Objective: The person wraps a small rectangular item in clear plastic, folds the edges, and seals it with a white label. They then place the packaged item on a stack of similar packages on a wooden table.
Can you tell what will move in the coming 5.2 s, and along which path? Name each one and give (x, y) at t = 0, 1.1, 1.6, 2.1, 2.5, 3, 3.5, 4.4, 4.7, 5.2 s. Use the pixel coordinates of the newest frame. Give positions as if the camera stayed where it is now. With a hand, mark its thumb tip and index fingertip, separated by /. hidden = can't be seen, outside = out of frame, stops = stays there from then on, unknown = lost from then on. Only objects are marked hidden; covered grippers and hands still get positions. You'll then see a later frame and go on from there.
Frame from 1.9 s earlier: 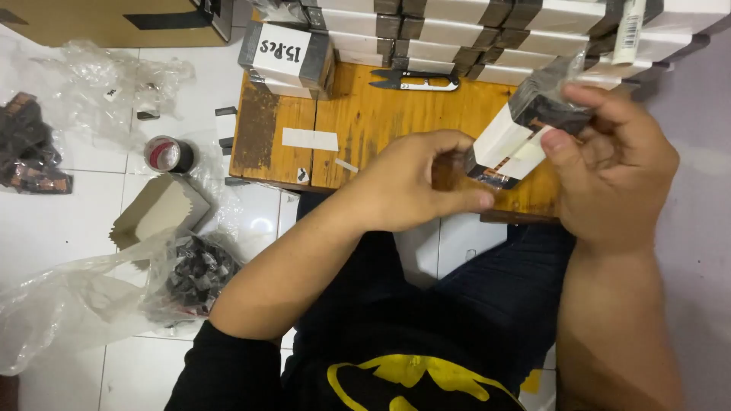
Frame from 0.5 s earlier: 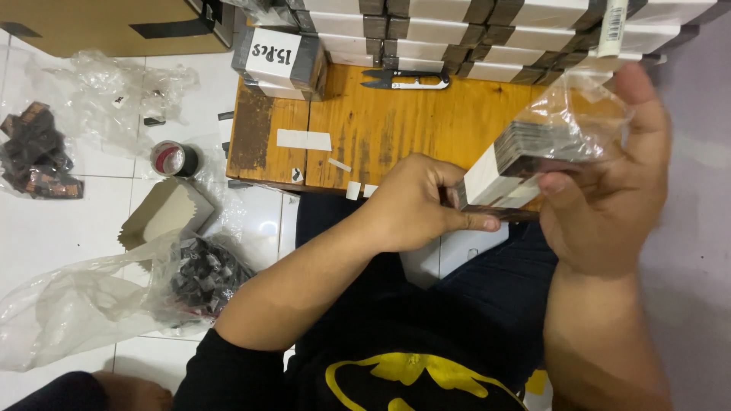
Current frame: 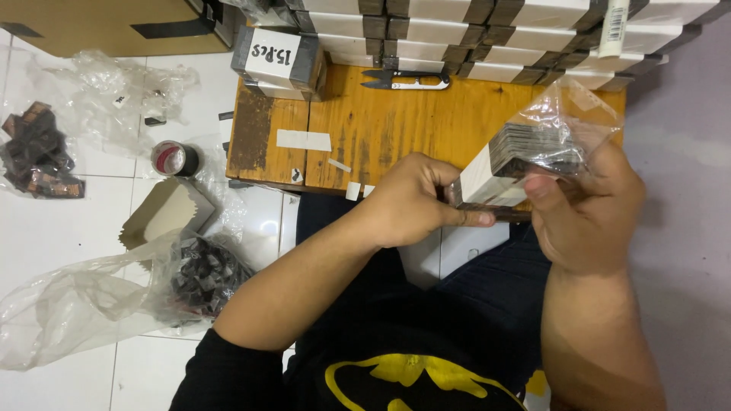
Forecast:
plastic-wrapped black pack with white band: (520, 163) (484, 148) (482, 152) (483, 150) (478, 150) stops
left hand: (492, 223)/(491, 201) (459, 165)/(466, 141) (475, 157)/(471, 128) (479, 172)/(476, 151) (471, 156)/(473, 146) (478, 147)/(460, 135) (476, 148)/(477, 134) (470, 155)/(467, 144) (474, 169)/(468, 145) (476, 155)/(461, 113)
right hand: (533, 180)/(552, 127) (483, 171)/(504, 138) (478, 173)/(503, 145) (481, 170)/(500, 140) (481, 171)/(503, 141) (492, 164)/(520, 151) (497, 144)/(510, 150) (480, 152)/(481, 153) (503, 171)/(483, 151) (512, 135)/(527, 102)

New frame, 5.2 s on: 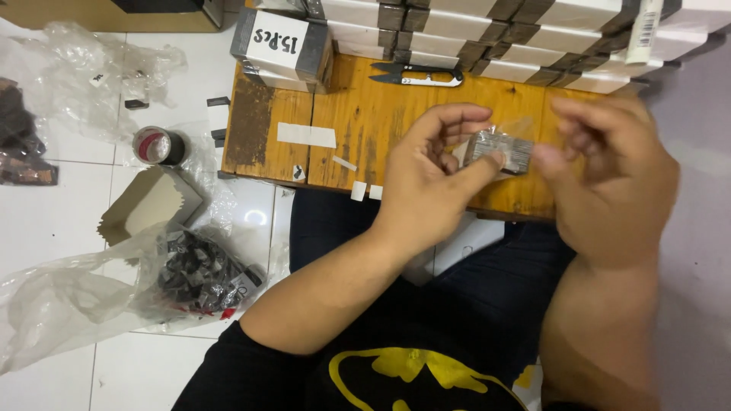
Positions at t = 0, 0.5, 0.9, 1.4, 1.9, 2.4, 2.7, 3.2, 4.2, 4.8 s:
small white label: hidden hidden hidden hidden hidden hidden (596, 204) (596, 204) (590, 211) (549, 189)
left hand: (501, 160)/(487, 114) (502, 156)/(502, 133) (502, 154)/(501, 134) (505, 153)/(509, 147) (504, 154)/(514, 146) (493, 167)/(505, 149) (505, 165)/(511, 152) (518, 149)/(531, 138) (510, 164)/(529, 146) (513, 164)/(520, 143)
right hand: (538, 139)/(557, 105) (501, 150)/(512, 143) (503, 157)/(515, 142) (514, 156)/(515, 163) (520, 157)/(513, 162) (521, 150)/(516, 158) (512, 163)/(517, 150) (503, 188)/(510, 166) (583, 215)/(590, 223) (535, 191)/(552, 194)

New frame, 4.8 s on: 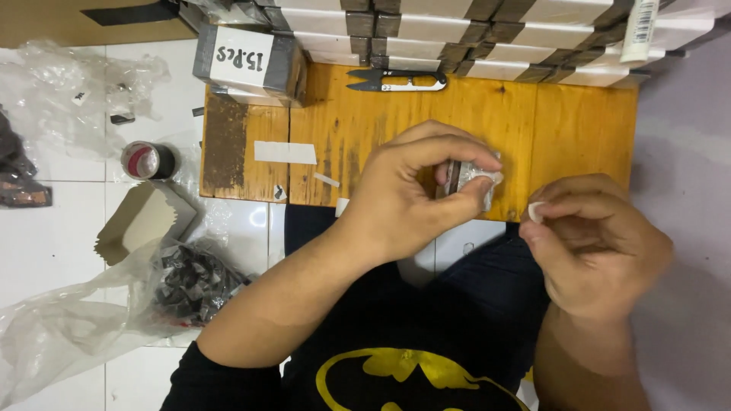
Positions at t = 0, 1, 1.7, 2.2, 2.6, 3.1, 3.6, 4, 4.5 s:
plastic-wrapped black pack with white band: (472, 180) (470, 181) (473, 182) (475, 180) (475, 181) (452, 179) (507, 191) (501, 185) (502, 182)
small white label: (535, 211) (499, 176) (494, 174) (495, 173) (491, 173) hidden hidden hidden hidden
left hand: (494, 187)/(499, 166) (491, 186)/(499, 158) (491, 189)/(498, 155) (493, 190)/(504, 148) (490, 193)/(501, 147) (461, 209)/(475, 121) (484, 235)/(473, 184) (481, 209)/(478, 183) (483, 206)/(487, 189)
right hand: (521, 210)/(539, 213) (511, 166)/(546, 167) (495, 175)/(515, 181) (504, 169)/(501, 176) (521, 175)/(501, 171) (541, 199)/(611, 152) (496, 204)/(529, 169) (482, 201)/(511, 151) (513, 197)/(535, 178)

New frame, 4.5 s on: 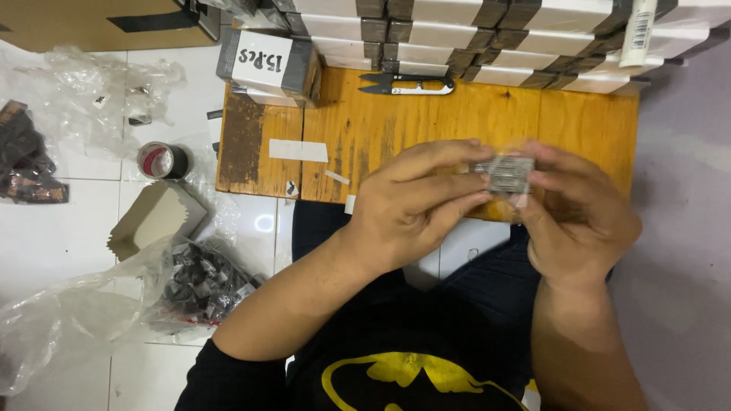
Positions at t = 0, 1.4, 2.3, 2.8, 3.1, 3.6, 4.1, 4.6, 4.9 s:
plastic-wrapped black pack with white band: (504, 176) (500, 194) (499, 183) (497, 186) (491, 186) (499, 190) (490, 190) stops
left hand: (486, 197)/(489, 181) (495, 220)/(484, 171) (482, 216)/(484, 178) (474, 210)/(489, 190) (465, 206)/(462, 171) (469, 213)/(483, 205) (470, 218)/(483, 205) (468, 207)/(475, 200) (482, 214)/(485, 206)
right hand: (514, 192)/(536, 173) (554, 210)/(526, 199) (511, 202)/(560, 185) (491, 210)/(527, 191) (500, 209)/(533, 188) (495, 211)/(527, 191) (495, 208)/(498, 190) (490, 214)/(496, 185) (486, 212)/(496, 189)

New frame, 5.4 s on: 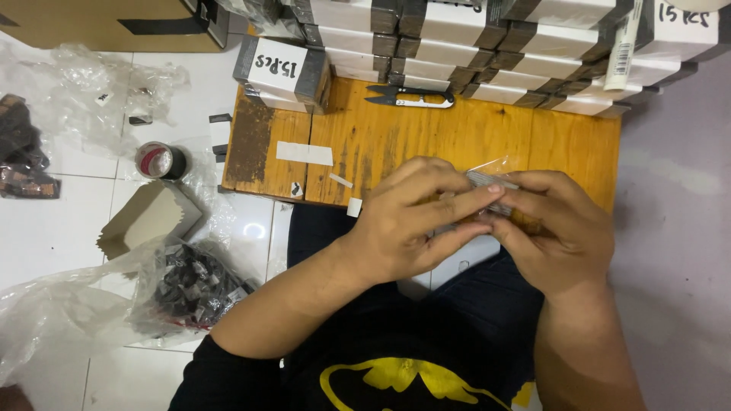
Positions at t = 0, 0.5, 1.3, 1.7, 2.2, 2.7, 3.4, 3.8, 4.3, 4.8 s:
left hand: (491, 226)/(492, 192) (509, 271)/(515, 263) (486, 211)/(488, 195) (496, 228)/(486, 199) (485, 207)/(485, 198) (481, 196)/(469, 166) (481, 197)/(470, 166) (479, 197)/(466, 165) (481, 192)/(483, 182) (484, 194)/(489, 187)
right hand: (491, 208)/(498, 189) (491, 210)/(498, 190) (500, 216)/(498, 193) (502, 204)/(496, 190) (494, 202)/(506, 184) (492, 198)/(508, 157) (502, 167)/(507, 163) (517, 219)/(564, 162) (506, 208)/(523, 190) (504, 199)/(507, 190)

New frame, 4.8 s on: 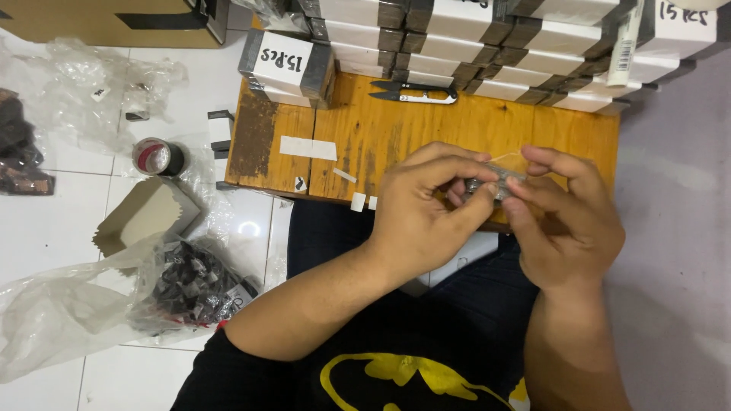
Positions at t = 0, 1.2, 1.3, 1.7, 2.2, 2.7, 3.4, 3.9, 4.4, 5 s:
left hand: (492, 186)/(497, 179) (500, 185)/(504, 178) (496, 183)/(504, 178) (501, 182)/(509, 180) (501, 185)/(506, 180) (497, 179)/(506, 168) (506, 202)/(495, 157) (499, 181)/(500, 168) (492, 181)/(496, 170) (491, 188)/(499, 175)
right hand: (510, 192)/(514, 182) (510, 186)/(538, 177) (504, 197)/(540, 159) (500, 204)/(525, 165) (500, 188)/(514, 172) (505, 195)/(517, 169) (506, 175)/(517, 177) (505, 172)/(518, 176) (503, 186)/(519, 159) (495, 194)/(514, 180)

